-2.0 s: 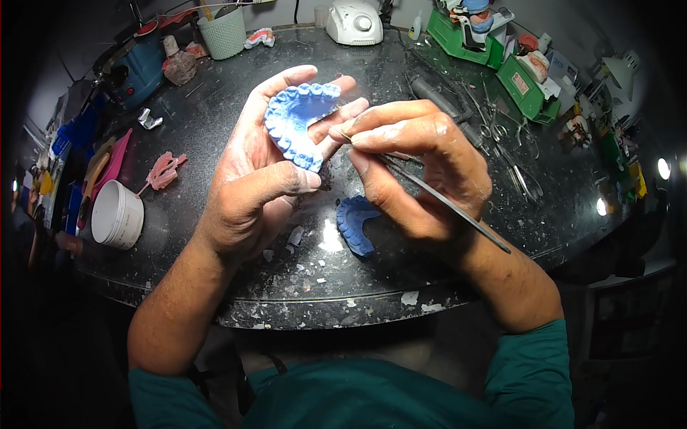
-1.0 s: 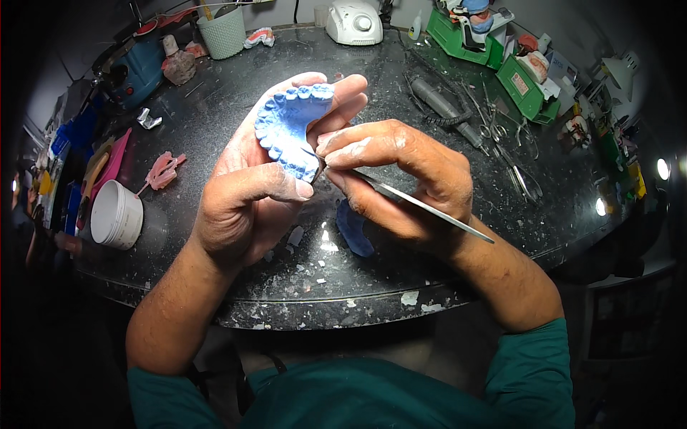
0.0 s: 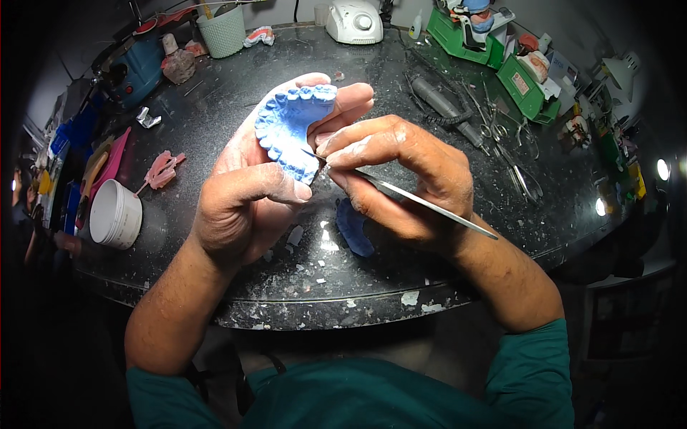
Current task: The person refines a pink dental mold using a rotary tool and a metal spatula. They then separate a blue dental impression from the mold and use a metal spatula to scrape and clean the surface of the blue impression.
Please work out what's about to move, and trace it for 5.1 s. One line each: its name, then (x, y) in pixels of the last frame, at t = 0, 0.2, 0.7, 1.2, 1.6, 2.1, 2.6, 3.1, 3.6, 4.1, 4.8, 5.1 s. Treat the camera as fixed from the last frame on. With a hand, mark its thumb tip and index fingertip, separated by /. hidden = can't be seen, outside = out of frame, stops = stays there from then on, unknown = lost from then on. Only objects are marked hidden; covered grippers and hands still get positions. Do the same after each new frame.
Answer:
blue upper dental cast: (290, 128) (289, 128) (287, 126) (293, 127) (292, 129) (295, 130) (296, 129) (291, 129) (303, 119) (308, 125) (278, 110) (269, 110)
thin metal spatula: (405, 194) (403, 194) (398, 200) (404, 198) (401, 197) (396, 200) (396, 202) (397, 208) (432, 169) (430, 166) (421, 112) (387, 137)
left hand: (283, 192)/(326, 75) (286, 193)/(326, 76) (276, 210)/(333, 78) (296, 189)/(328, 86) (292, 185)/(324, 85) (299, 191)/(330, 92) (302, 192)/(330, 92) (295, 185)/(337, 98) (321, 159)/(327, 89) (329, 173)/(331, 94) (253, 126)/(291, 120) (242, 121)/(272, 122)
right hand: (348, 179)/(340, 164) (345, 179)/(338, 163) (345, 179)/(338, 165) (347, 178)/(342, 162) (345, 182)/(339, 167) (344, 181)/(340, 164) (341, 179)/(340, 166) (343, 181)/(344, 169) (369, 143)/(378, 124) (368, 141)/(376, 125) (382, 98)/(374, 127) (358, 136)/(366, 148)

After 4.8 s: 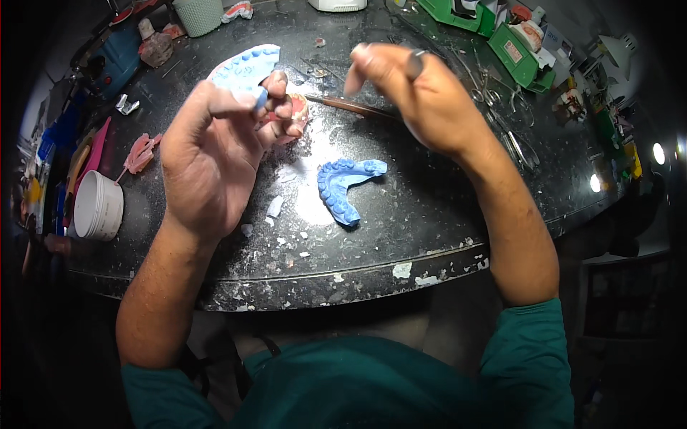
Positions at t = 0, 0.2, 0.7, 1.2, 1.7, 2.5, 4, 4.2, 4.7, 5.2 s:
blue upper dental cast: (246, 73) (237, 75) (242, 87) (236, 90) (234, 73) (257, 73) (274, 73) (277, 71) (278, 71) (268, 85)
blue lower dental cast: (339, 183) (339, 183) (339, 183) (339, 183) (338, 174) (381, 66) (314, 61) (316, 60) (305, 74) (285, 86)
thin metal spatula: (404, 66) (368, 97) (383, 84) (384, 82) (387, 76) stops
left hand: (219, 92)/(260, 82) (209, 89)/(241, 86) (199, 63)/(261, 73) (189, 74)/(257, 78) (197, 60)/(266, 50) (213, 78)/(283, 57) (262, 89)/(281, 49) (274, 91)/(284, 46) (281, 98)/(276, 36) (307, 102)/(292, 57)
right hand: (360, 56)/(355, 89) (337, 99)/(347, 113) (392, 92)/(396, 87) (352, 117)/(355, 106) (343, 167)/(332, 145) (410, 47)/(359, 57) (315, 143)/(315, 16) (314, 142)/(314, 19) (318, 130)/(301, 33) (313, 140)/(285, 51)

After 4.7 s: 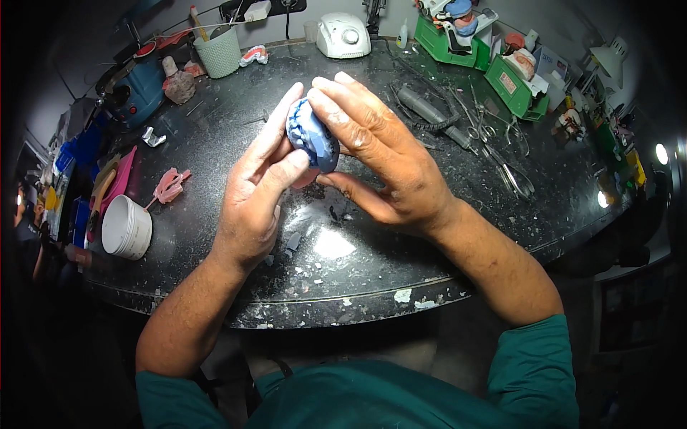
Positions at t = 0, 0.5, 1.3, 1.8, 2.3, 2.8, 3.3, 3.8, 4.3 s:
blue upper dental cast: (297, 129) (289, 139) (322, 136) (323, 137) (326, 139) (309, 128) (312, 131) (313, 136) (321, 158)
blue lower dental cast: (320, 137) (307, 145) (335, 165) (336, 166) (338, 166) (317, 156) (318, 159) (318, 164) (313, 189)
left hand: (301, 154)/(294, 94) (322, 155)/(308, 112) (321, 190)/(296, 107) (325, 192)/(304, 110) (324, 190)/(302, 104) (319, 176)/(306, 109) (321, 181)/(309, 112) (318, 184)/(313, 117) (327, 196)/(301, 93)
right hand: (331, 177)/(316, 101) (327, 185)/(303, 112) (339, 194)/(342, 119) (340, 197)/(345, 121) (339, 188)/(346, 116) (346, 167)/(336, 106) (348, 166)/(339, 108) (350, 166)/(340, 107) (346, 186)/(328, 130)

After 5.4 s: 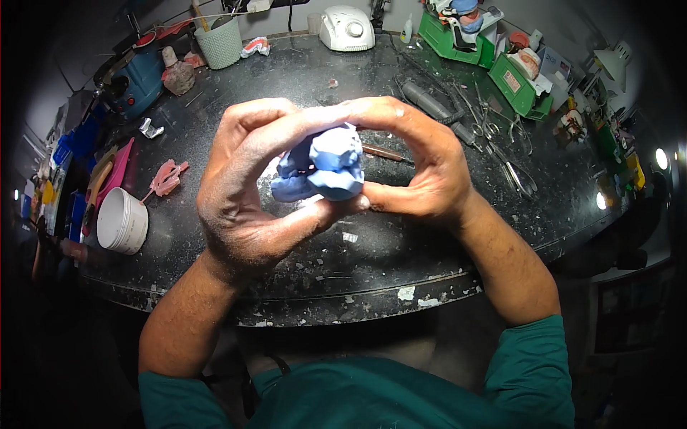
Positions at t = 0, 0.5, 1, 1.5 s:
blue upper dental cast: (324, 148) (330, 114) stops
blue lower dental cast: (321, 183) (342, 146) (342, 142) (339, 141)
left hand: (337, 202)/(316, 102) (341, 186)/(324, 97) stops
right hand: (355, 183)/(339, 118) (352, 178)/(345, 95) (351, 169)/(346, 104) (347, 171)/(345, 105)

